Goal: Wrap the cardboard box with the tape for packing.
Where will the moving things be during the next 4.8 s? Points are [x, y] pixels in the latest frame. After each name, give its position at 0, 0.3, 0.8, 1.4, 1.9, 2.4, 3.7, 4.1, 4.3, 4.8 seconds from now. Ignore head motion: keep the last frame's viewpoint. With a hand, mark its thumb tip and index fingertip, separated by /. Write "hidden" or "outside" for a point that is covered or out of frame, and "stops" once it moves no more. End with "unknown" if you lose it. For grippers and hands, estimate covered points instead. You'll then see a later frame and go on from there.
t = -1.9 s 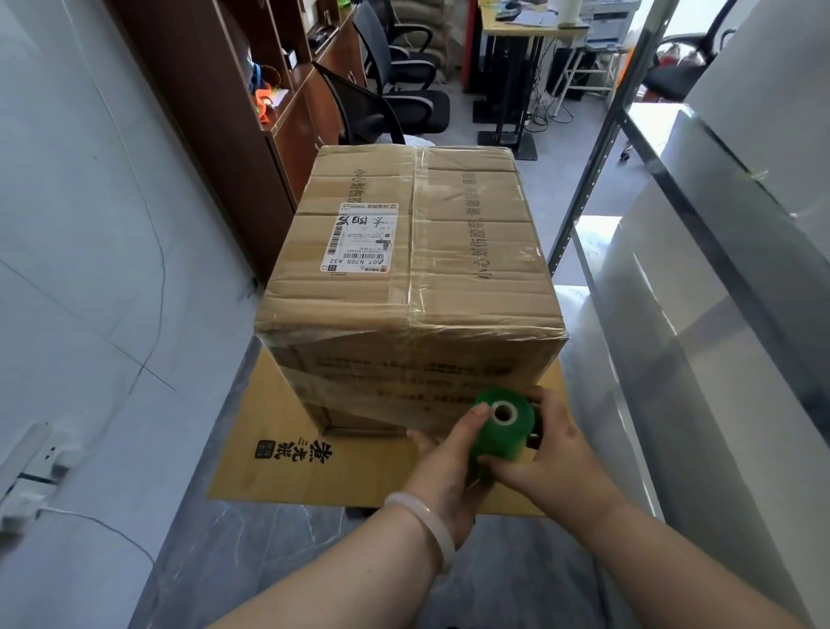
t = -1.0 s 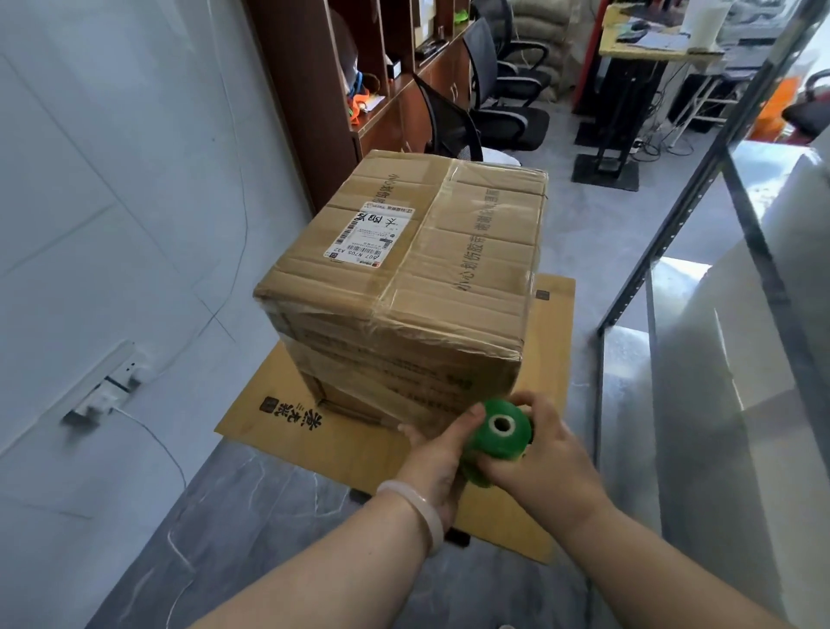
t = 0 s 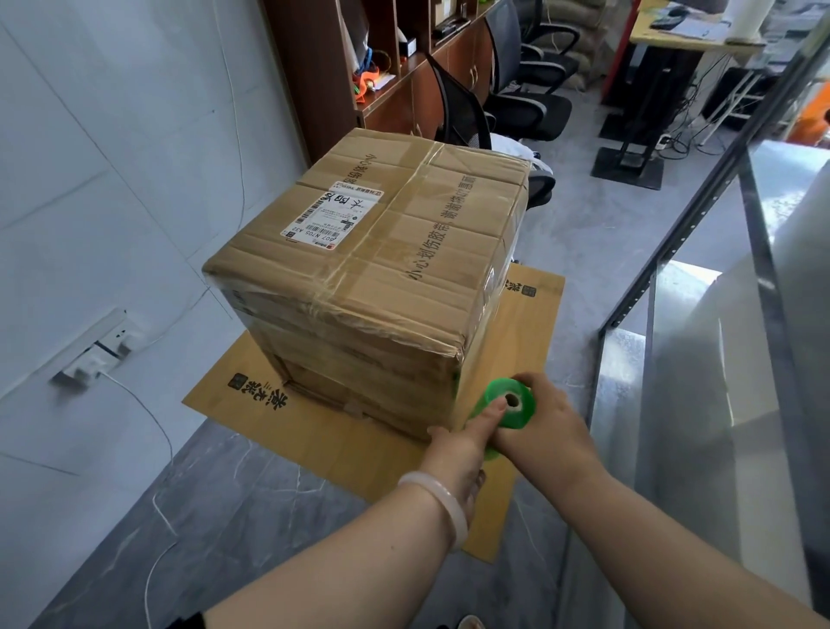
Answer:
green roll of wrapping tape: [507, 406] [490, 391] [458, 390] [484, 370] [459, 353] [448, 365] [494, 333] [515, 310] [518, 300] [532, 289]
left hand: [510, 393]/[443, 416] [501, 379]/[470, 403] [467, 382]/[446, 401] [493, 358]/[493, 391] [459, 332]/[448, 367] [442, 341]/[412, 382] [504, 313]/[434, 384] [516, 291]/[468, 372] [513, 283]/[476, 353] [532, 264]/[490, 340]
right hand: [483, 419]/[506, 377] [473, 411]/[494, 362] [445, 419]/[459, 356] [486, 410]/[478, 352] [462, 380]/[441, 324] [474, 384]/[433, 345] [525, 326]/[455, 331] [557, 290]/[492, 298] [557, 274]/[503, 283] [554, 275]/[519, 277]

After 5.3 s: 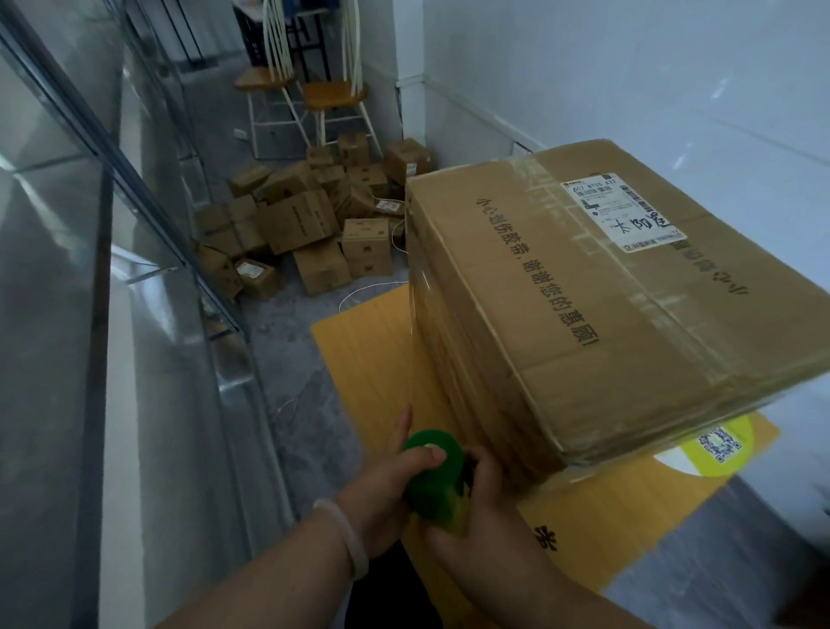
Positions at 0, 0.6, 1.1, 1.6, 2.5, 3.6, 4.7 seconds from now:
green roll of wrapping tape: [433, 472] [483, 527] [531, 551] [602, 568] [647, 513] [694, 482] outside
left hand: [452, 474]/[420, 404] [514, 540]/[437, 440] [540, 558]/[469, 487] [616, 578]/[564, 518] [669, 495]/[611, 498] [711, 463]/[587, 478] outside/[689, 472]
right hand: [419, 508]/[451, 441] [441, 563]/[498, 500] [492, 611]/[538, 512] [562, 599]/[609, 543] [651, 564]/[640, 480] [729, 531]/[668, 442] outside/[809, 415]

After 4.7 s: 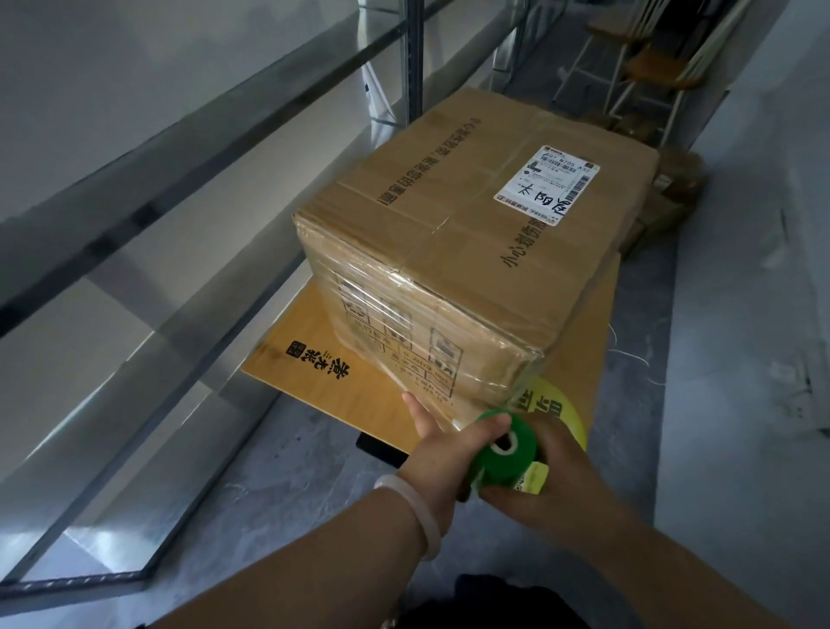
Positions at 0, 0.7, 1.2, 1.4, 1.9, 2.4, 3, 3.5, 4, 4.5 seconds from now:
green roll of wrapping tape: [502, 447] [565, 409] [587, 395] [576, 380] [586, 371] [597, 344] [612, 331] [622, 299] [619, 298] [622, 279]
left hand: [516, 427]/[411, 389] [582, 409]/[480, 405] [596, 394]/[481, 397] [584, 380]/[468, 407] [595, 361]/[499, 398] [625, 341]/[521, 399] [619, 312]/[533, 387] [623, 281]/[561, 370] [619, 289]/[575, 355] [611, 274]/[567, 322]
right hand: [478, 492]/[492, 414] [566, 459]/[557, 388] [576, 436]/[561, 368] [590, 415]/[555, 362] [621, 399]/[568, 361] [634, 374]/[586, 333] [663, 341]/[588, 324] [655, 312]/[613, 297] [655, 303]/[606, 292] [656, 282]/[621, 264]

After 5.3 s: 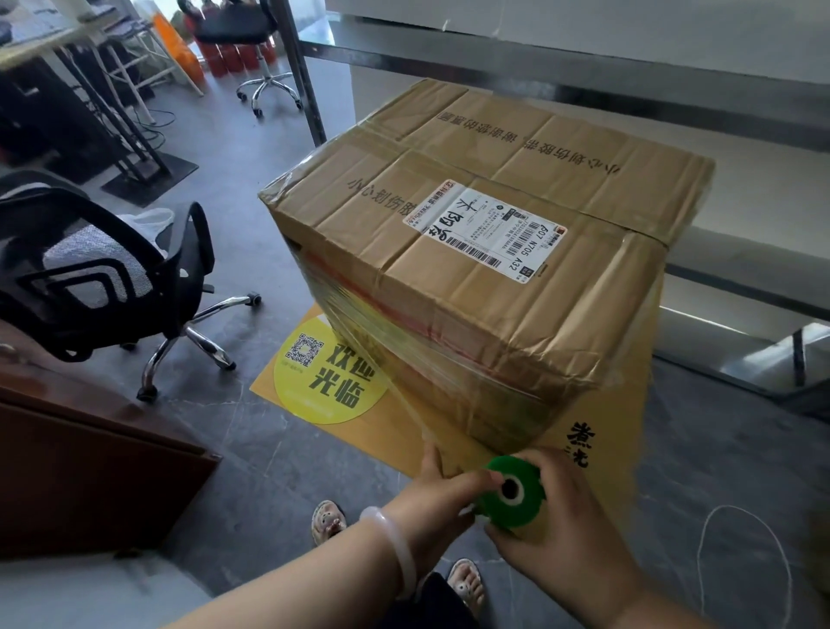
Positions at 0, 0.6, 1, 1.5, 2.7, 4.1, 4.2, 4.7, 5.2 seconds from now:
green roll of wrapping tape: [510, 492] [571, 495] [587, 486] [618, 429] [660, 360] [679, 268] [673, 259] [624, 243] [604, 236]
left hand: [508, 490]/[439, 430] [578, 505]/[486, 454] [584, 490]/[521, 445] [654, 425]/[594, 421] [642, 342]/[576, 386] [687, 248]/[624, 342] [677, 240]/[617, 339] [630, 216]/[601, 306] [600, 220]/[582, 269]
right hand: [483, 534]/[504, 465] [526, 524]/[561, 481] [555, 525]/[578, 430] [618, 474]/[602, 401] [701, 388]/[636, 340] [729, 277]/[668, 266] [722, 267]/[668, 252] [671, 241]/[609, 247] [642, 237]/[592, 240]

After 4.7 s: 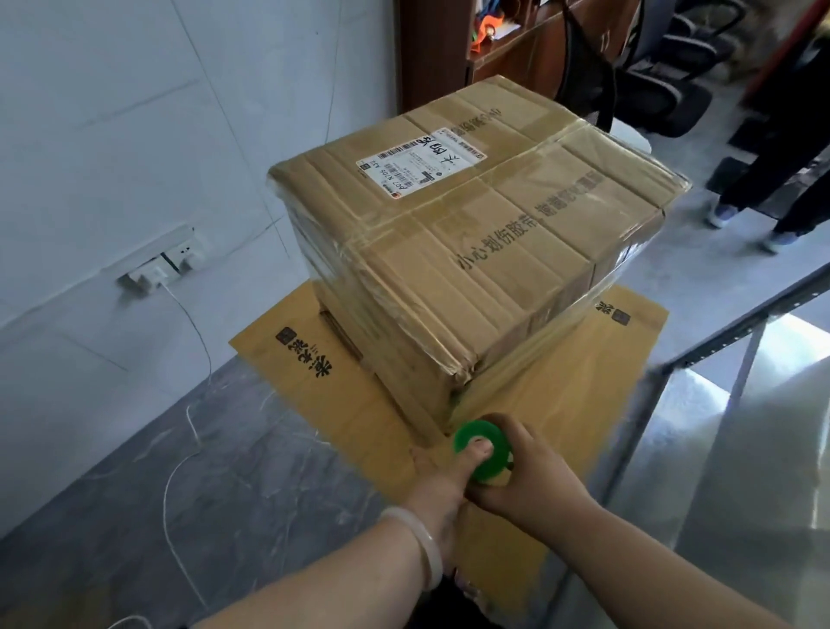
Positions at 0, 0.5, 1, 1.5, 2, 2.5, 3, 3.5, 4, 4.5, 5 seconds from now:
green roll of wrapping tape: [481, 450] [505, 444] [518, 414] [519, 422] [533, 411] [555, 383] [573, 382] [614, 349] [644, 330] [647, 294] [632, 278]
left hand: [501, 435]/[431, 441] [523, 434]/[485, 440] [519, 402]/[494, 418] [514, 410]/[466, 422] [542, 391]/[459, 431] [552, 362]/[486, 430] [560, 376]/[507, 429] [620, 324]/[555, 401] [638, 316]/[580, 378] [643, 275]/[592, 345] [627, 271]/[594, 326]
right hand: [458, 488]/[473, 417] [483, 473]/[492, 411] [530, 440]/[501, 389] [545, 442]/[492, 394] [586, 410]/[513, 383] [611, 374]/[538, 365] [652, 368]/[545, 364] [680, 339]/[589, 333] [710, 303]/[618, 320] [688, 289]/[629, 291] [669, 281]/[627, 271]

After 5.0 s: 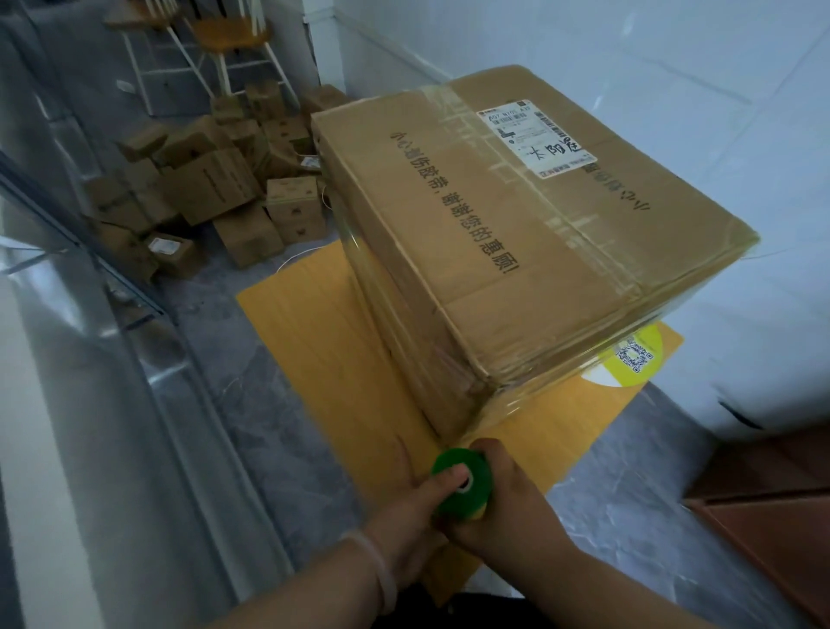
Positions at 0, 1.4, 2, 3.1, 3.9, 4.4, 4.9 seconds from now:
green roll of wrapping tape: [460, 482] [587, 448] [638, 394] [671, 332] [677, 261] [663, 231] [641, 197]
left hand: [469, 472]/[415, 432] [595, 452]/[505, 454] [633, 377]/[538, 436] [699, 309]/[607, 384] [710, 256]/[613, 310] [710, 207]/[631, 253] [693, 173]/[591, 256]
right hand: [436, 518]/[461, 456] [604, 495]/[578, 427] [661, 433]/[624, 375] [705, 360]/[665, 310] [720, 281]/[668, 250] [698, 241]/[643, 231] [688, 206]/[633, 191]

